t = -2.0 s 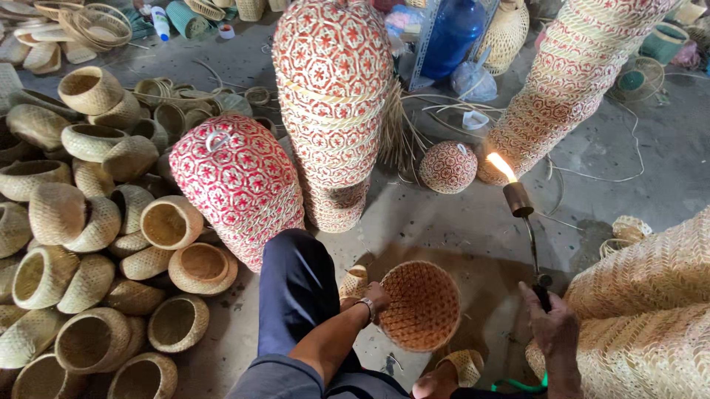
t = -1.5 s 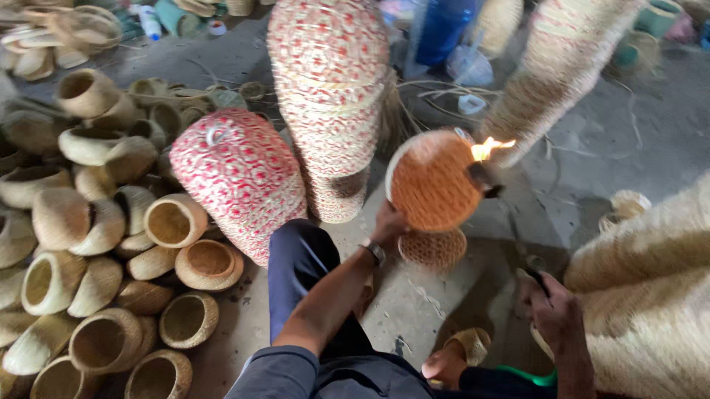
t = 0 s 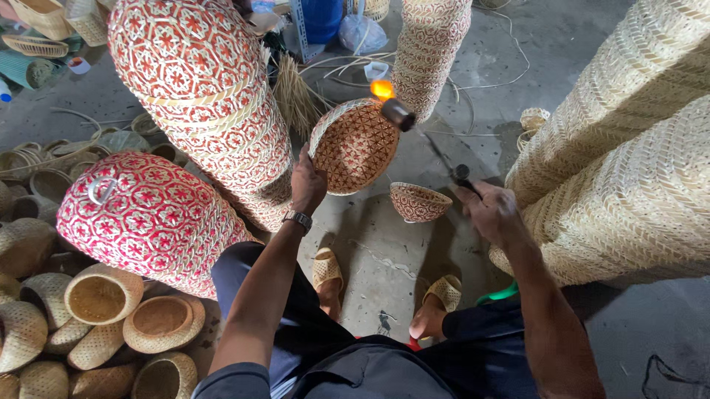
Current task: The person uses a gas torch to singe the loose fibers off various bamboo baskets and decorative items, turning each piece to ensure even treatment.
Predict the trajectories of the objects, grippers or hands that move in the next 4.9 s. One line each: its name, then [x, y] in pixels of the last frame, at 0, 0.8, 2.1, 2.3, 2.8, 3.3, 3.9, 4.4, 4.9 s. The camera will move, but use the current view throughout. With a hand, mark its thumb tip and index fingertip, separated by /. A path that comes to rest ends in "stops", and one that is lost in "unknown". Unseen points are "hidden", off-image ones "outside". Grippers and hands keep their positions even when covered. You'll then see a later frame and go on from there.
gas torch with green hose: [437, 150] [412, 170] [451, 156] [405, 191] [417, 188] [416, 194] [449, 164] [458, 158] [439, 153]
red-patterned woven bamboo dome cover: [355, 146] [378, 158] [397, 185] [382, 156] [351, 130] [338, 116] [348, 116] [359, 127] [382, 148]
left hand: [318, 171]/[304, 144] [349, 189]/[344, 168] [352, 201]/[354, 199] [344, 186]/[340, 177] [329, 176]/[314, 160] [325, 165]/[309, 155] [322, 154]/[309, 141] [327, 156]/[318, 140] [342, 168]/[341, 145]
right hand: [455, 189]/[459, 201] [442, 205]/[443, 207] [462, 206]/[466, 203] [434, 227]/[432, 219] [438, 229]/[451, 232] [441, 231]/[451, 231] [467, 206]/[479, 212] [473, 198]/[486, 207] [458, 192]/[465, 190]

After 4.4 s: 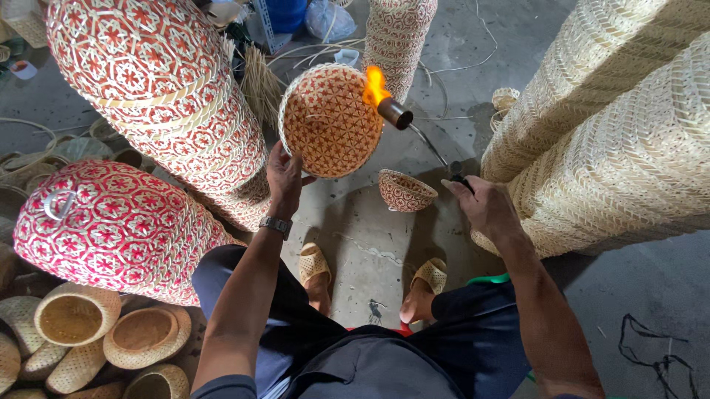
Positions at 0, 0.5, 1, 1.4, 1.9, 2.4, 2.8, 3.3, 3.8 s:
gas torch with green hose: [430, 145] [411, 142] [395, 150] [395, 155] [415, 149] [445, 116] [440, 123] [439, 151] [444, 157]
red-patterned woven bamboo dome cover: [331, 121] [355, 141] [366, 144] [369, 143] [359, 139] [382, 178] [376, 168] [326, 137] [318, 140]
left hand: [300, 153]/[290, 137] [316, 164]/[314, 141] [327, 161]/[330, 148] [329, 162]/[330, 144] [318, 166]/[325, 158] [335, 193]/[340, 192] [371, 220]/[368, 210] [289, 151]/[295, 148] [261, 149]/[270, 144]
right hand: [447, 184]/[461, 192] [432, 179]/[439, 177] [418, 189]/[432, 190] [422, 192]/[433, 197] [437, 191]/[441, 194] [432, 171]/[443, 180] [440, 170]/[447, 183] [473, 195]/[472, 202] [487, 193]/[501, 214]

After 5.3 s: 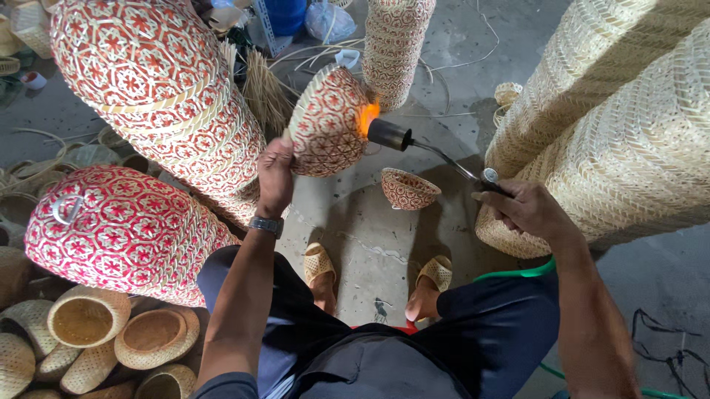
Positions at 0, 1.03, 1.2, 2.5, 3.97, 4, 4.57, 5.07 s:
gas torch with green hose: [447, 157] [425, 173] [425, 180] [473, 139] [456, 146] [456, 146] [449, 137] [465, 108]
left hand: [285, 142]/[297, 150] [297, 145]/[307, 131] [287, 147]/[294, 134] [292, 134]/[298, 127] unknown
right hand: [483, 193]/[486, 207] [461, 206]/[472, 209] [467, 211]/[469, 214] [498, 189]/[506, 185] [474, 195]/[484, 206] [474, 195]/[484, 206] [467, 186]/[474, 192] [470, 154]/[476, 166]

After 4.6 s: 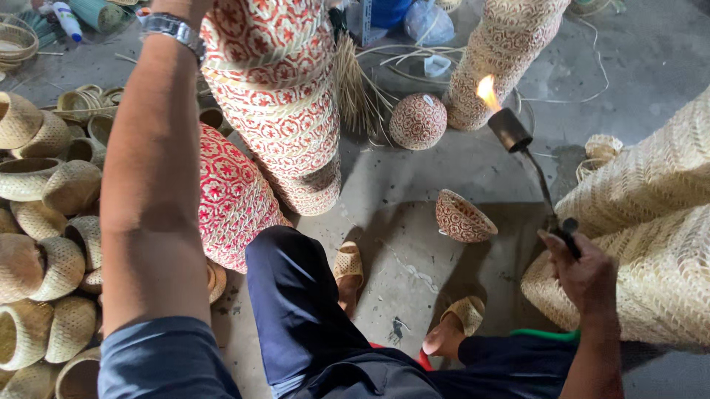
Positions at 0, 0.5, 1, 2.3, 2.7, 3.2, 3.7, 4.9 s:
gas torch with green hose: [541, 180] [570, 153] [551, 155] [514, 187] [474, 168] [477, 175] [578, 151] [461, 200]
red-patterned woven bamboo dome cover: [463, 218] [463, 218] [457, 212] [409, 132] [436, 150] [437, 150] [474, 176] [395, 143]
right hand: [546, 238]/[549, 245] [560, 205]/[559, 218] [544, 198]/[556, 206] [524, 234]/[526, 225] [491, 218]/[502, 205] [491, 228]/[499, 218] [534, 213]/[534, 219] [476, 251]/[487, 244]

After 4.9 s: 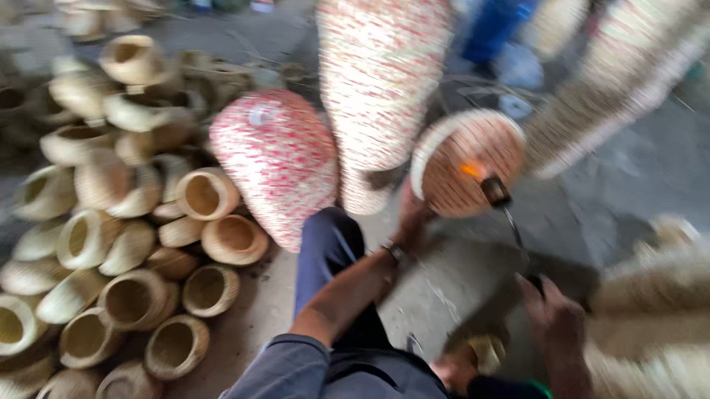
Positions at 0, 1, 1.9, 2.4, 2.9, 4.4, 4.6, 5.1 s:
gas torch with green hose: [517, 233] [528, 244] [574, 239] [569, 232] [617, 211] [553, 252] [581, 252] [594, 254]
red-patterned woven bamboo dome cover: [468, 163] [473, 137] [496, 166] [495, 195] [489, 240] [479, 181] [474, 177] [472, 162]
left hand: [433, 193]/[424, 172] [440, 177]/[424, 154] [457, 174]/[454, 149] [457, 181]/[461, 172] [472, 190]/[461, 198] [454, 169]/[457, 176] [436, 159]/[442, 164] [417, 147]/[434, 145]
right hand: [520, 284]/[531, 282] [530, 292]/[536, 289] [573, 286]/[576, 289] [565, 277]/[571, 278] [588, 259]/[598, 273] [573, 305]/[567, 327] [593, 301]/[587, 324] [602, 309]/[596, 332]

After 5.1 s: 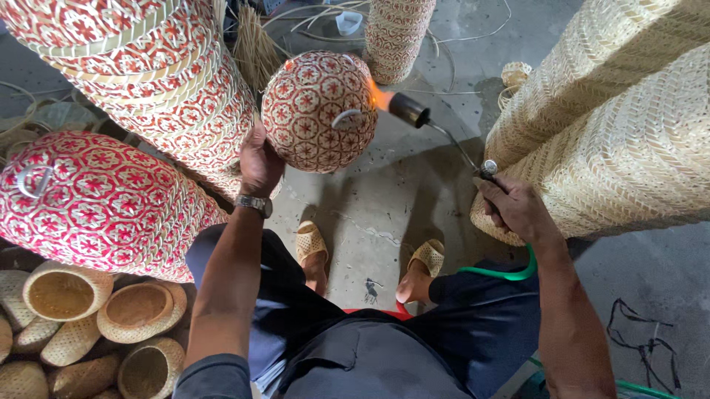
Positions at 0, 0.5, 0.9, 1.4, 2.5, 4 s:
gas torch with green hose: [455, 142] [422, 150] [417, 181] [441, 166] [430, 167] [461, 124]
red-patterned woven bamboo dome cover: [318, 112] [329, 112] [315, 112] [319, 102] [336, 115] [360, 140]
left hand: [257, 125]/[274, 113] [297, 130]/[308, 131] [277, 136]/[285, 119] [263, 124]/[279, 109] [301, 120]/[312, 119] [335, 139]/[339, 133]
right hand: [480, 186]/[486, 206] [450, 191]/[449, 189] [458, 208]/[456, 214] [475, 203]/[474, 213] [476, 189]/[469, 187] [500, 159]/[500, 172]

